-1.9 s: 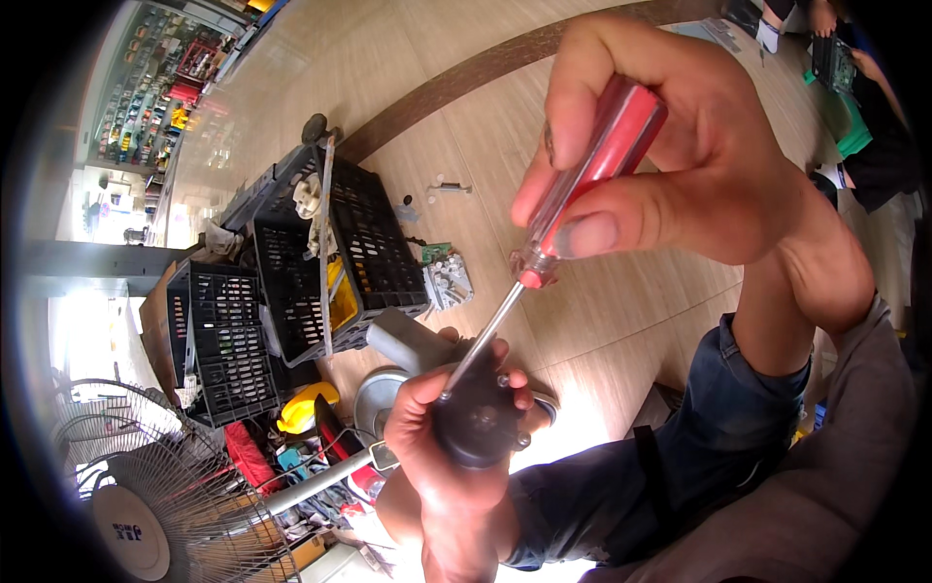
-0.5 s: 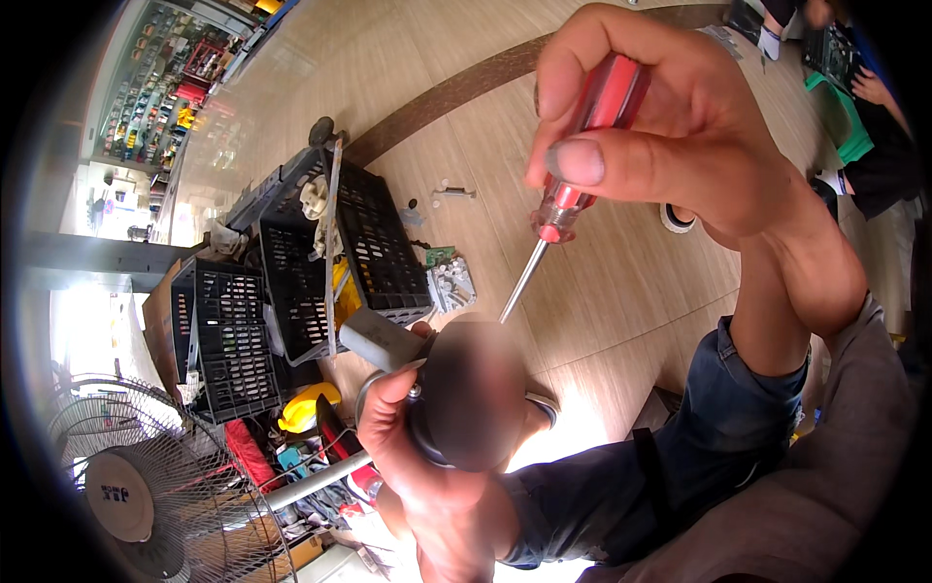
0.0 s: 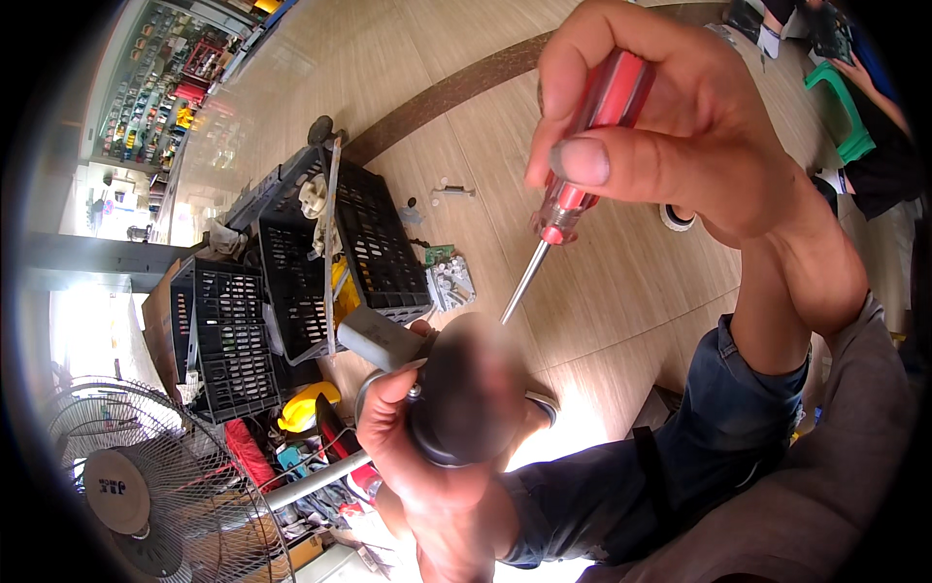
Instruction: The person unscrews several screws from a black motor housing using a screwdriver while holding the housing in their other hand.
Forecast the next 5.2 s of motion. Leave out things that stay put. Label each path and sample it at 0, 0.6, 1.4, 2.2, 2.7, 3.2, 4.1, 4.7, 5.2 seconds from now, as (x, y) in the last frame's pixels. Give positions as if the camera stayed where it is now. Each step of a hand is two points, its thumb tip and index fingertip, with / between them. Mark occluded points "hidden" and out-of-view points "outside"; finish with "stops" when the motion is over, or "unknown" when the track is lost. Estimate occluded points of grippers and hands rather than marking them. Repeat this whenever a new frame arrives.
right hand: (595, 172)/(556, 124) (605, 169)/(566, 118) (604, 156)/(582, 119) (600, 172)/(547, 128) (586, 186)/(535, 135) (534, 183)/(511, 112) (586, 186)/(541, 134) (448, 152)/(485, 77) (579, 197)/(539, 132)

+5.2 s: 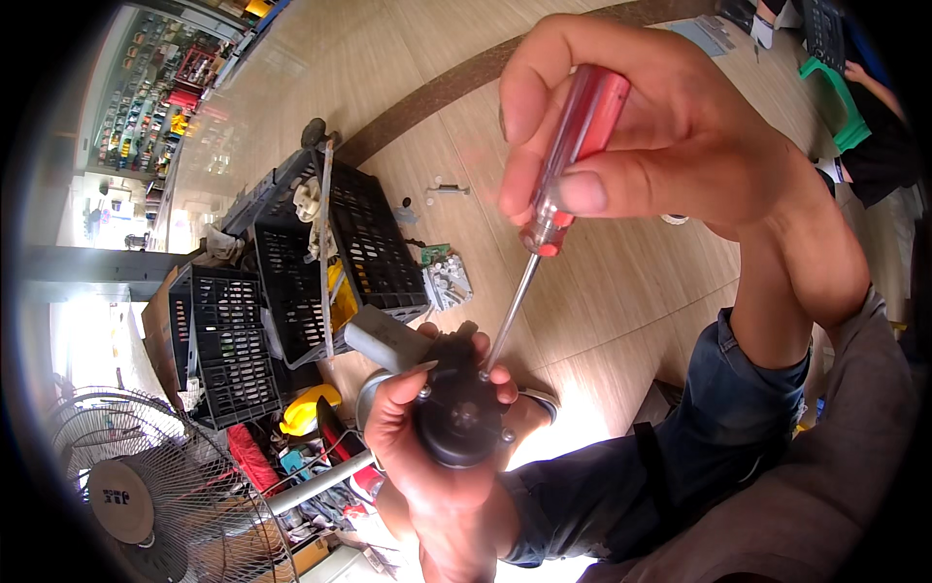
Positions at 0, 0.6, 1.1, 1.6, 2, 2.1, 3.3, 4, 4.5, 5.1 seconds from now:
red-handled screwdriver: (549, 222) (542, 221) (549, 225) (545, 231) (548, 228) (550, 226) (555, 235) (544, 243) (548, 241) (545, 224)
right hand: (564, 196)/(522, 129) (506, 190)/(491, 124) (551, 207)/(501, 137) (543, 206)/(529, 142) (549, 209)/(521, 132) (545, 201)/(527, 122) (571, 276)/(518, 144) (537, 257)/(506, 149) (545, 210)/(527, 136) (553, 228)/(525, 141)

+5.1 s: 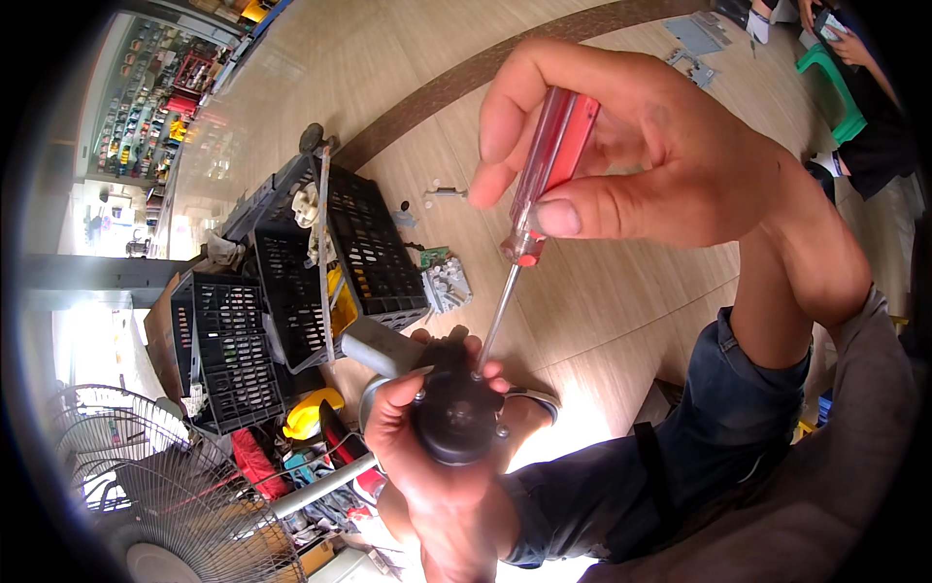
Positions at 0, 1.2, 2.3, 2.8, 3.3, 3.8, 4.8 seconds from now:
red-handled screwdriver: (527, 233) (561, 244) (556, 242) (563, 248) (540, 253) (554, 243) (551, 252)
right hand: (534, 237)/(507, 150) (524, 218)/(528, 179) (524, 225)/(483, 189) (527, 207)/(493, 166) (540, 223)/(508, 188) (554, 210)/(501, 185) (541, 221)/(508, 182)

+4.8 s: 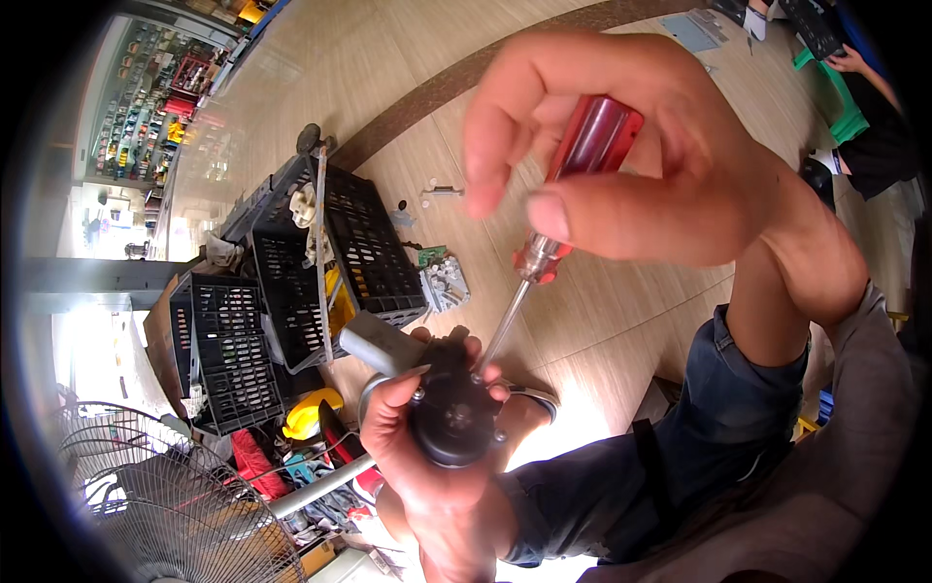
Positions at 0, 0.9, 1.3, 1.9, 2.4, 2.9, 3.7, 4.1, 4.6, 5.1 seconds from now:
red-handled screwdriver: (542, 249) (546, 238) (556, 241) (548, 250) (552, 243) (551, 246) (547, 241) (547, 241) (541, 230) (552, 231)
right hand: (531, 218)/(499, 179) (516, 178)/(482, 139) (508, 192)/(483, 173) (537, 217)/(477, 176) (556, 232)/(500, 182) (528, 201)/(495, 169) (521, 206)/(474, 160) (534, 201)/(478, 147) (522, 186)/(491, 160) (529, 184)/(492, 154)

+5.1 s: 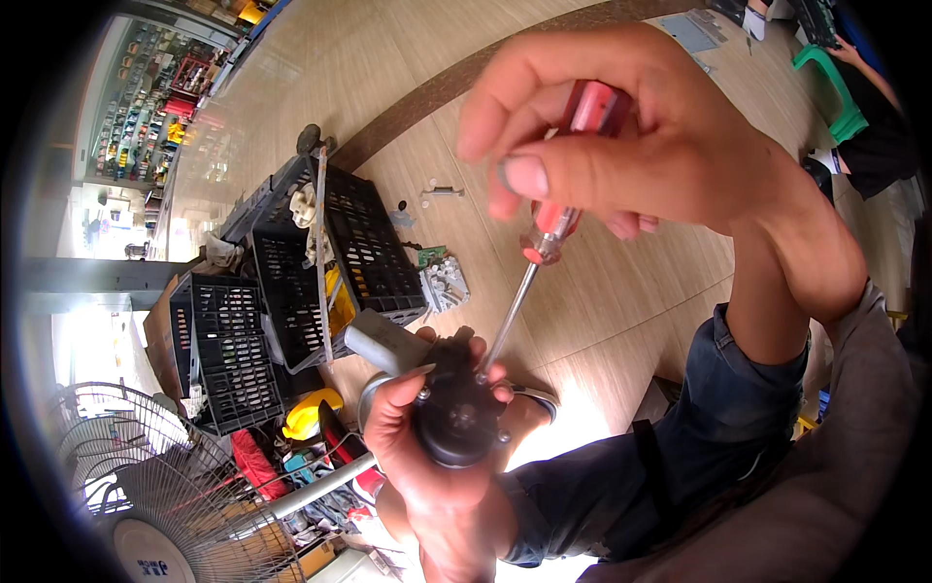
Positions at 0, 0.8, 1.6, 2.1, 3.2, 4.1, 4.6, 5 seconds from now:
red-handled screwdriver: (550, 227) (551, 229) (541, 224) (532, 218) (519, 216) (522, 219) (517, 219) (514, 224)
black motor housing: (454, 404) (455, 405) (456, 405) (451, 405) (445, 410) stops
left hand: (403, 374)/(430, 326) (403, 376)/(428, 331) (412, 375)/(429, 330) (399, 376)/(425, 330) (393, 384)/(419, 335) stops
right hand: (527, 181)/(490, 152) (445, 163)/(464, 152) (574, 178)/(529, 139) (566, 189)/(487, 138) (469, 138)/(464, 108) (496, 161)/(506, 140) (498, 168)/(474, 114) (571, 194)/(498, 131)

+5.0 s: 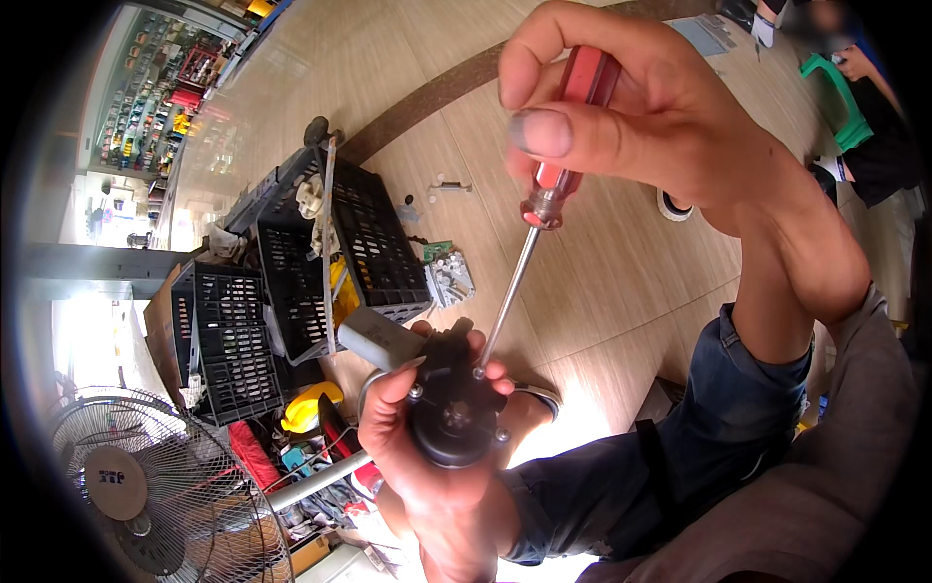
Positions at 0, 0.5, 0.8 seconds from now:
right hand: (603, 174)/(530, 111) (510, 150)/(497, 90) (540, 143)/(539, 121)

